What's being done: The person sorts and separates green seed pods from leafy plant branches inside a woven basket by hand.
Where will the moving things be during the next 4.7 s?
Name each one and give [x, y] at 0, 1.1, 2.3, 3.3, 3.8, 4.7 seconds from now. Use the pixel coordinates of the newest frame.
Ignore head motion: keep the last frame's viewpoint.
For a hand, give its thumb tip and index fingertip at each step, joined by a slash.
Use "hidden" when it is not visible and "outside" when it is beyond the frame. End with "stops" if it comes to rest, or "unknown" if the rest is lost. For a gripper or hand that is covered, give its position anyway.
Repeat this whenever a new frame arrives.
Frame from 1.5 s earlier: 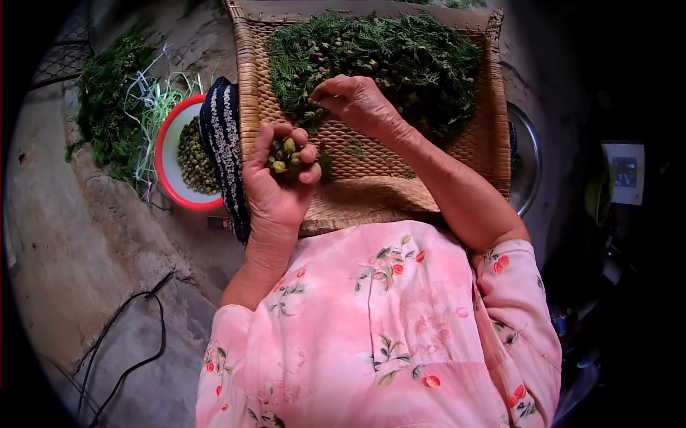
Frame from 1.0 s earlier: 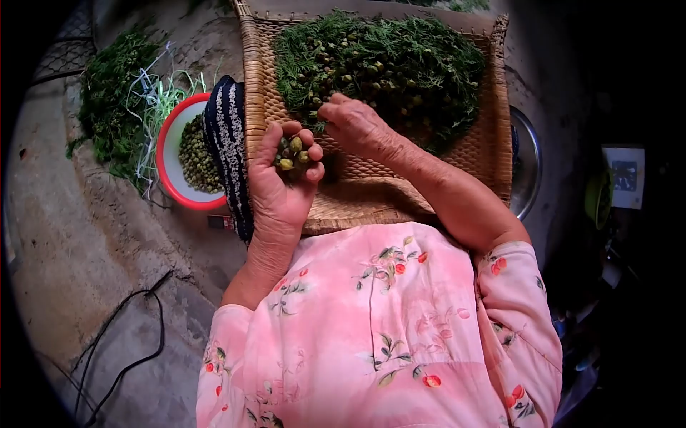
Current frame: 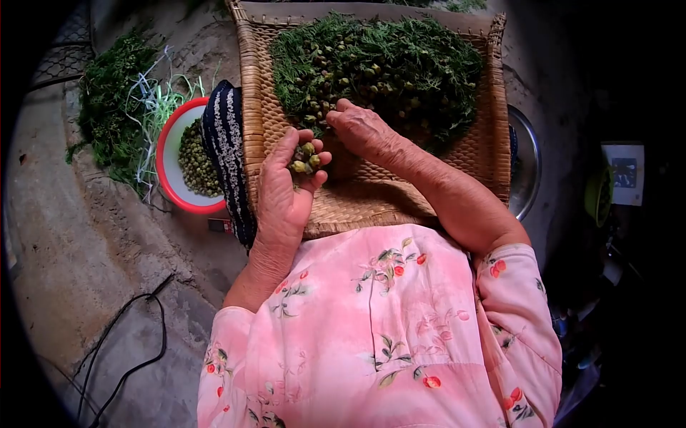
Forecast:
handful of green seed pods: [304, 159] [304, 158] [289, 159] [300, 158] [348, 216] [304, 162]
left hand: [288, 131]/[306, 136] [288, 132]/[305, 134] [269, 130]/[287, 129] [285, 127]/[306, 129] [365, 192]/[372, 204] [295, 130]/[311, 136]
right hand: [343, 129]/[337, 126] [345, 136]/[338, 130] [360, 129]/[357, 121] [315, 103]/[311, 98] [352, 131]/[347, 128] [354, 127]/[353, 117]

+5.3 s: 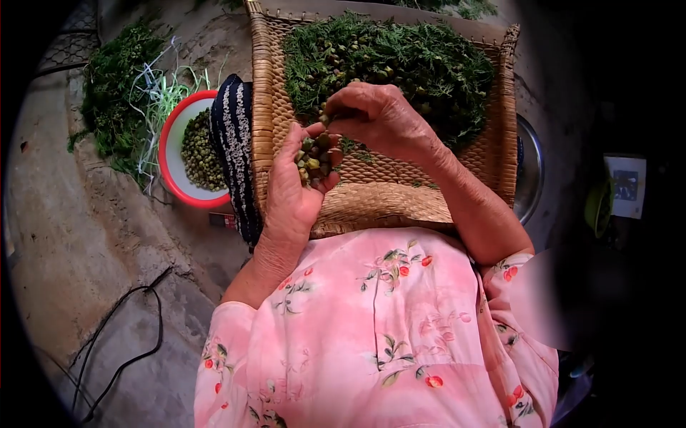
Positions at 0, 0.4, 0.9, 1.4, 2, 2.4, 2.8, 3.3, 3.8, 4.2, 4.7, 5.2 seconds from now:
handful of green seed pods: [314, 159] [314, 160] [314, 160] [314, 160] [317, 161] [314, 162] [312, 160] [307, 153] [297, 150] [301, 150] [307, 150] [337, 139]
left hand: [295, 125]/[316, 129] [297, 124]/[318, 126] [298, 125]/[319, 127] [298, 126]/[319, 128] [303, 125]/[325, 128] [301, 127]/[320, 129] [296, 126]/[316, 128] [278, 124]/[303, 124] [303, 121]/[301, 119] [298, 130]/[293, 113] [257, 120]/[254, 108] [142, 167]/[140, 165]
right hand: [336, 131]/[334, 114] [376, 124]/[368, 104] [371, 138]/[364, 131] [373, 126]/[366, 120] [354, 107]/[344, 101] [368, 134]/[366, 128] [356, 117]/[354, 111] [313, 122]/[305, 114] [304, 105]/[276, 127] [302, 137]/[292, 126] [314, 108]/[292, 120] [344, 101]/[323, 118]

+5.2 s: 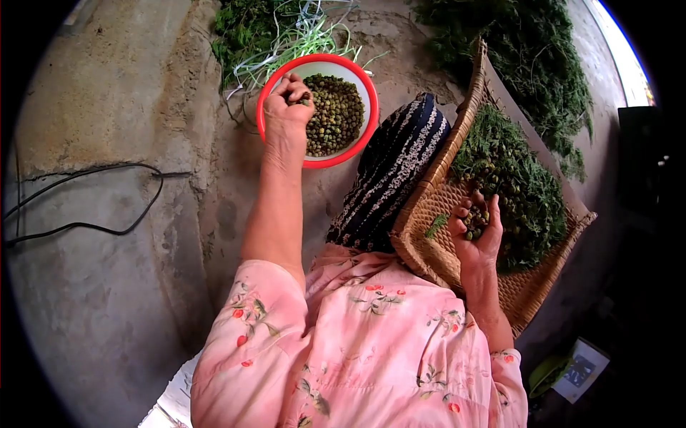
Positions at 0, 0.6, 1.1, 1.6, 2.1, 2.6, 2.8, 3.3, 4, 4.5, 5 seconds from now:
handful of green seed pods: [475, 215] [511, 238] [556, 321] [544, 299] [545, 290] hidden hidden hidden hidden hidden hidden
left hand: [287, 78]/[286, 75] [275, 102]/[288, 104] [457, 162]/[459, 129] [436, 180]/[468, 149] [437, 191]/[452, 172] [427, 182]/[437, 171] [427, 187]/[438, 177] [421, 194]/[439, 181] [417, 189]/[434, 178] [420, 192]/[433, 185] [424, 195]/[437, 189]
right hand: [497, 196]/[481, 196] [533, 219]/[521, 219] [570, 311]/[564, 312] [559, 290]/[552, 294] [550, 281]/[546, 278] [531, 300]/[528, 298] [523, 310]/[521, 309] [516, 334]/[515, 328] [511, 332]/[521, 328] [527, 334]/[524, 330] [575, 298]/[573, 293]

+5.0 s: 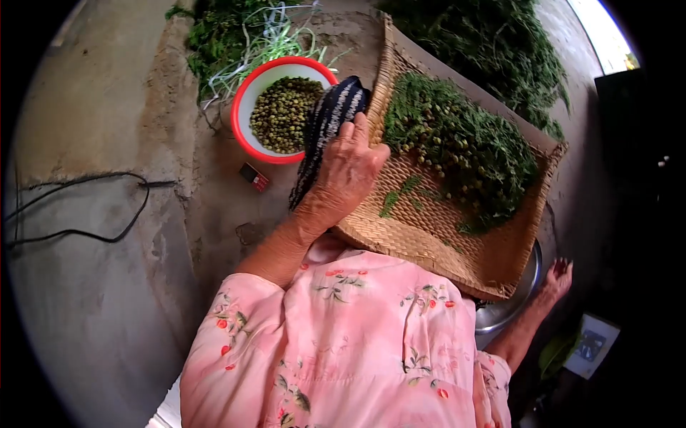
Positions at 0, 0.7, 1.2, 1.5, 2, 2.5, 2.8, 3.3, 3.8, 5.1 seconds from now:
left hand: [366, 156]/[378, 149] [398, 86]/[401, 83] [399, 90]/[398, 65] stops
right hand: [569, 264]/[567, 260] [413, 154]/[407, 133] [427, 189]/[427, 185] [434, 169]/[439, 161] [437, 163]/[440, 154] [432, 159]/[435, 154] [443, 154]/[440, 145] [429, 159]/[426, 151] [419, 163]/[417, 154] [450, 158]/[448, 155]

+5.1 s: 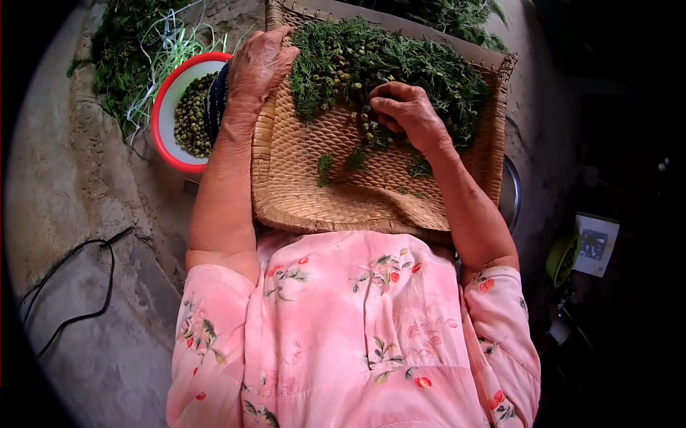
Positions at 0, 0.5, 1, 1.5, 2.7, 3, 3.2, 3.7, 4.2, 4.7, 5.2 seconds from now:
left hand: [294, 47]/[286, 27] [294, 47]/[286, 27] [296, 47]/[287, 27] [295, 48]/[286, 26] [304, 113]/[328, 115] [297, 121]/[314, 121] [298, 123]/[315, 122] [300, 123]/[317, 122] [297, 118]/[323, 119] stops
right hand: [375, 101]/[373, 98] [352, 118]/[354, 108] [342, 128]/[342, 123] [367, 101]/[364, 96] [339, 119]/[325, 114] [379, 108]/[375, 101] [372, 123]/[373, 113] [367, 126]/[368, 116] [352, 122]/[340, 109] [381, 131]/[376, 124] [387, 125]/[388, 124]

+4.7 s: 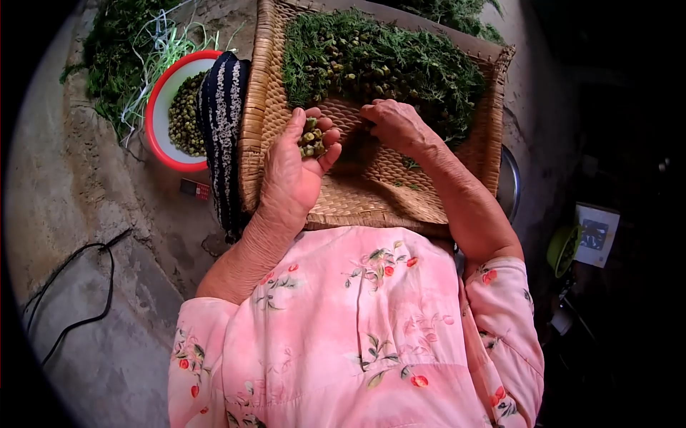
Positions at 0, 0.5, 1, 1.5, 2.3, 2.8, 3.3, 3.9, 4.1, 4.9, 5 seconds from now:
right hand: [375, 123]/[370, 116] [381, 116]/[382, 115] [393, 103]/[389, 96] [380, 123]/[378, 113] [353, 116]/[350, 105] [359, 100]/[356, 93] [333, 126]/[333, 120] [389, 100]/[387, 96] [414, 125]/[420, 123] [369, 127]/[366, 112] [368, 134]/[363, 116]

